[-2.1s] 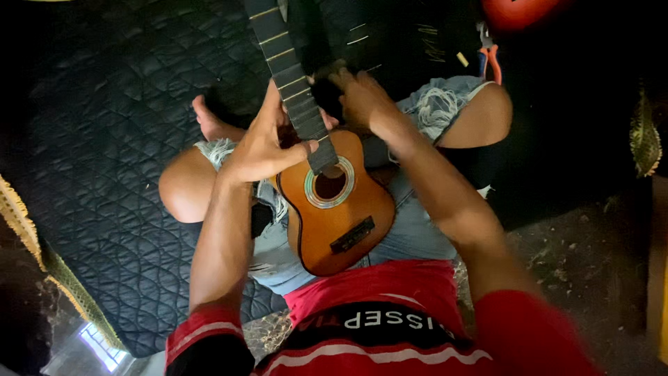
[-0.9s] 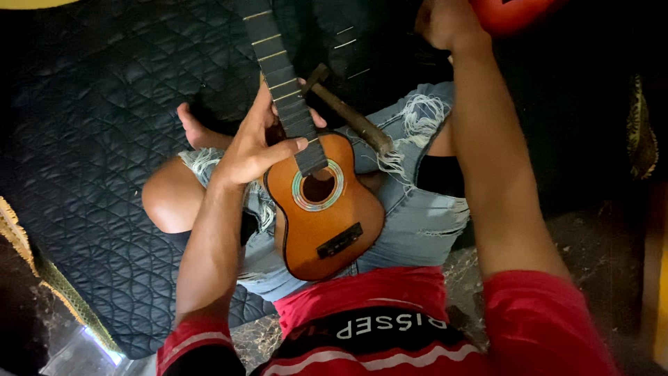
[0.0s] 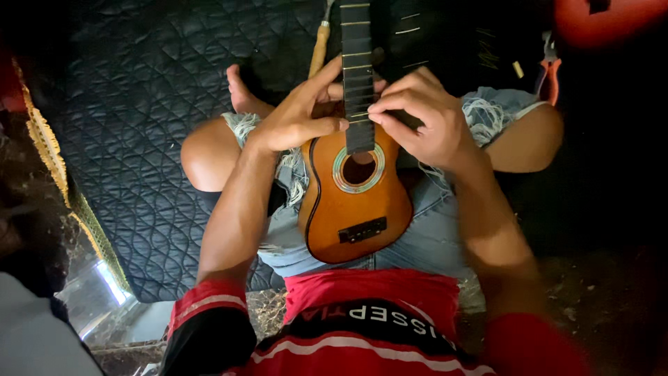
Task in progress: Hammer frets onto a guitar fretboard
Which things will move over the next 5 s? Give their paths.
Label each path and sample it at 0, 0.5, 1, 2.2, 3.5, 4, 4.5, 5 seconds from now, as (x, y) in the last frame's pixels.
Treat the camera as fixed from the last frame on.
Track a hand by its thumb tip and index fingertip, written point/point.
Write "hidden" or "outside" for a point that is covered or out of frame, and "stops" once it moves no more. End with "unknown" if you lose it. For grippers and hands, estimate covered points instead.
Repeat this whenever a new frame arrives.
left hand: (352, 123)/(368, 56) (353, 120)/(368, 58) (355, 114)/(367, 56) (348, 116)/(369, 64) (352, 119)/(367, 60) (362, 110)/(373, 62) (361, 111)/(372, 69) (359, 113)/(375, 64)

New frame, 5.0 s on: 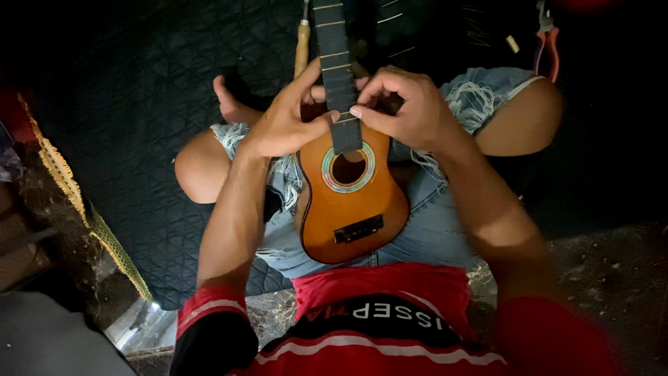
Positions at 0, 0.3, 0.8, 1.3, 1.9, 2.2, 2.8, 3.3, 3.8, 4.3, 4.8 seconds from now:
small orange guitar: (348, 160) (347, 159) (347, 159) (345, 162) (333, 170) (333, 169) (336, 170) (335, 166) (333, 173) (338, 168) (336, 182)
wooden-handled hammer: (378, 87) (378, 87) (378, 87) (378, 87) (374, 78) (396, 111) (364, 180) (370, 177) (367, 180) (440, 145) (448, 139)
thin metal fret wire: (344, 113) (344, 112) (343, 112) (343, 116) (328, 124) (331, 122) (332, 123) (333, 120) (331, 126) (334, 121) (327, 136)
left hand: (340, 113)/(349, 61) (341, 111)/(347, 58) (340, 112)/(348, 63) (338, 121)/(349, 72) (324, 125)/(326, 68) (329, 126)/(325, 63) (332, 122)/(333, 68) (328, 122)/(325, 58) (325, 132)/(326, 66) (328, 118)/(326, 56) (312, 123)/(327, 74)
right hand: (356, 112)/(361, 107) (355, 112)/(361, 108) (353, 113)/(361, 109) (392, 61)/(390, 65) (394, 83)/(390, 46) (421, 127)/(431, 81) (382, 179)/(395, 136) (385, 178)/(398, 136) (379, 182)/(387, 141) (446, 140)/(474, 93) (452, 135)/(483, 87)

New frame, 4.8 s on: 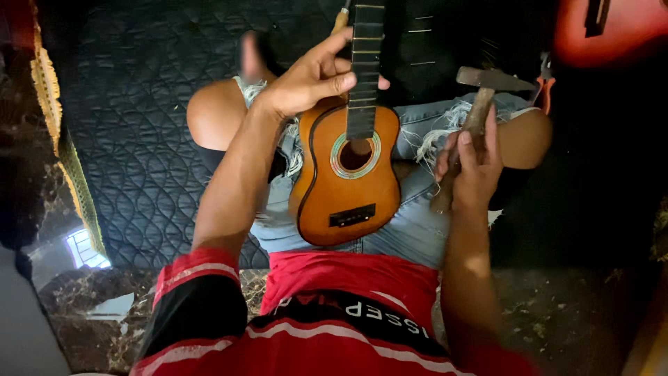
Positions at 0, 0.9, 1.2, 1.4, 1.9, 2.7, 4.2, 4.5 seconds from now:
small orange guitar: (358, 145) (364, 161) stops
wooden-handled hammer: (475, 118) (473, 122) (472, 120) (471, 121) (471, 123) (423, 154) (412, 154) (408, 157)
thin metal fret wire: (362, 99) (368, 113) hidden hidden hidden hidden hidden hidden
left hand: (353, 82)/(378, 42) (367, 86)/(385, 79) (362, 90)/(395, 70) (356, 90)/(390, 70) (363, 83)/(391, 76) (360, 81)/(384, 76) (359, 85)/(376, 85) (357, 87)/(376, 85)
right hand: (464, 134)/(495, 103) (459, 140)/(490, 104) (458, 139)/(487, 105) (458, 140)/(489, 105) (457, 141)/(489, 106) (409, 179)/(438, 134) (397, 179)/(424, 142) (396, 181)/(420, 141)

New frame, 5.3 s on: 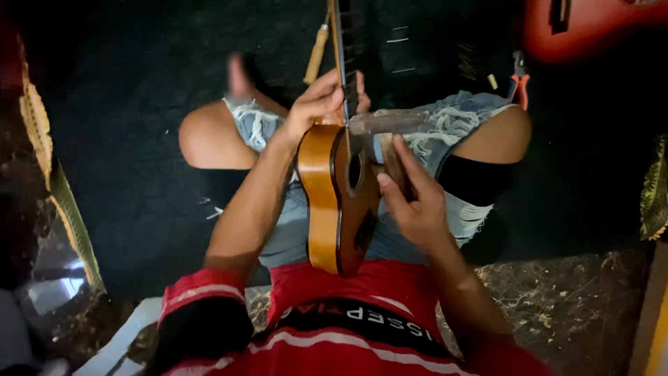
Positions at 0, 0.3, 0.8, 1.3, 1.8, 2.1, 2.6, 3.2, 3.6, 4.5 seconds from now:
small orange guitar: (354, 162) (353, 161) (353, 158) (343, 156) (345, 159) (349, 157) (348, 149) (349, 149) (339, 142) (338, 126)
wooden-handled hammer: (394, 159) (465, 103) (459, 92) (456, 92) (457, 92) (457, 91) (456, 91) (457, 94) (454, 93) (433, 107)
thin metal fret wire: hidden hidden (353, 113) (344, 112) (347, 114) (350, 112) (348, 103) (348, 103) (332, 96) (330, 80)
left hand: (341, 97)/(360, 92) (341, 95)/(363, 91) (341, 93)/(363, 61) (339, 107)/(356, 78) (340, 110)/(361, 66) (342, 108)/(359, 82) (344, 105)/(357, 73) (344, 103)/(359, 68) (328, 96)/(333, 40) (326, 83)/(318, 29)
right hand: (382, 182)/(397, 141) (447, 122)/(485, 82) (442, 106)/(478, 68) (442, 107)/(478, 70) (441, 106)/(476, 69) (443, 106)/(476, 68) (440, 105)/(476, 67) (440, 106)/(477, 70) (437, 108)/(475, 68) (423, 127)/(450, 85)

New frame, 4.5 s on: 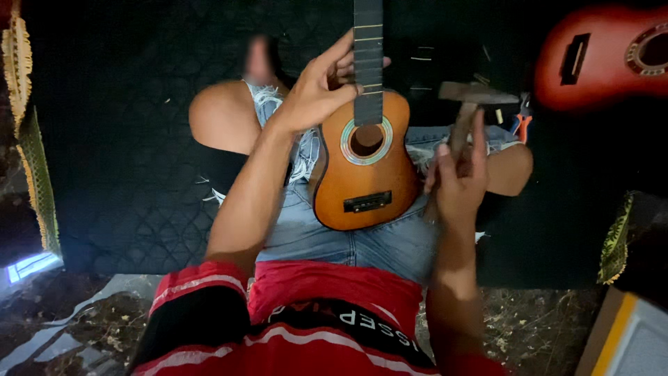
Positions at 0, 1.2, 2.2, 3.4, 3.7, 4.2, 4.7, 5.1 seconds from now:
wooden-handled hammer: (459, 131) (413, 141) (490, 128) (472, 125) (451, 91) (420, 96) (415, 104) (416, 109)
left hand: (364, 87)/(370, 33) (371, 93)/(374, 37) (364, 72)/(382, 35) (371, 86)/(380, 29) (370, 89)/(380, 34) (366, 92)/(367, 33) (352, 91)/(347, 38) (356, 92)/(350, 39)
right hand: (446, 148)/(479, 112) (400, 162)/(419, 133) (466, 142)/(501, 110) (450, 134)/(477, 101) (427, 96)/(445, 62) (401, 94)/(401, 86) (400, 99)/(401, 87) (514, 49)/(513, 47)

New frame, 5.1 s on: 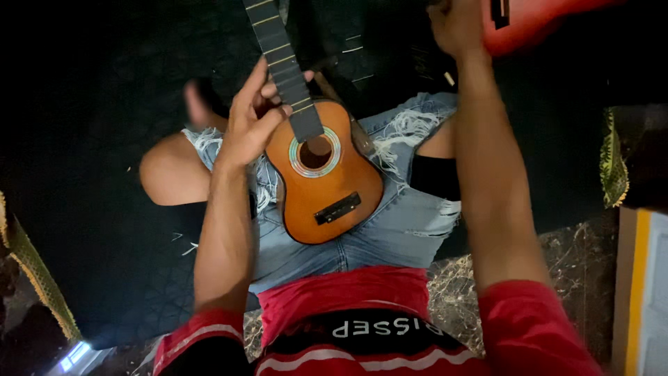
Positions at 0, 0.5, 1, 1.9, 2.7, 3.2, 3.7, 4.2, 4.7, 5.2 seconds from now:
left hand: (286, 107)/(261, 59) (297, 99)/(287, 46) (292, 98)/(273, 43) (292, 94)/(283, 40) (293, 91)/(278, 40) (294, 90)/(286, 43) stops
right hand: (434, 9)/(432, 8) (420, 27)/(418, 20) (400, 8)/outside (316, 85)/(314, 83) (314, 84)/(311, 79) (314, 83)/(312, 67) (313, 84)/(310, 68) (313, 86)/(309, 76) (316, 83)/(307, 72) (317, 87)/(311, 71)

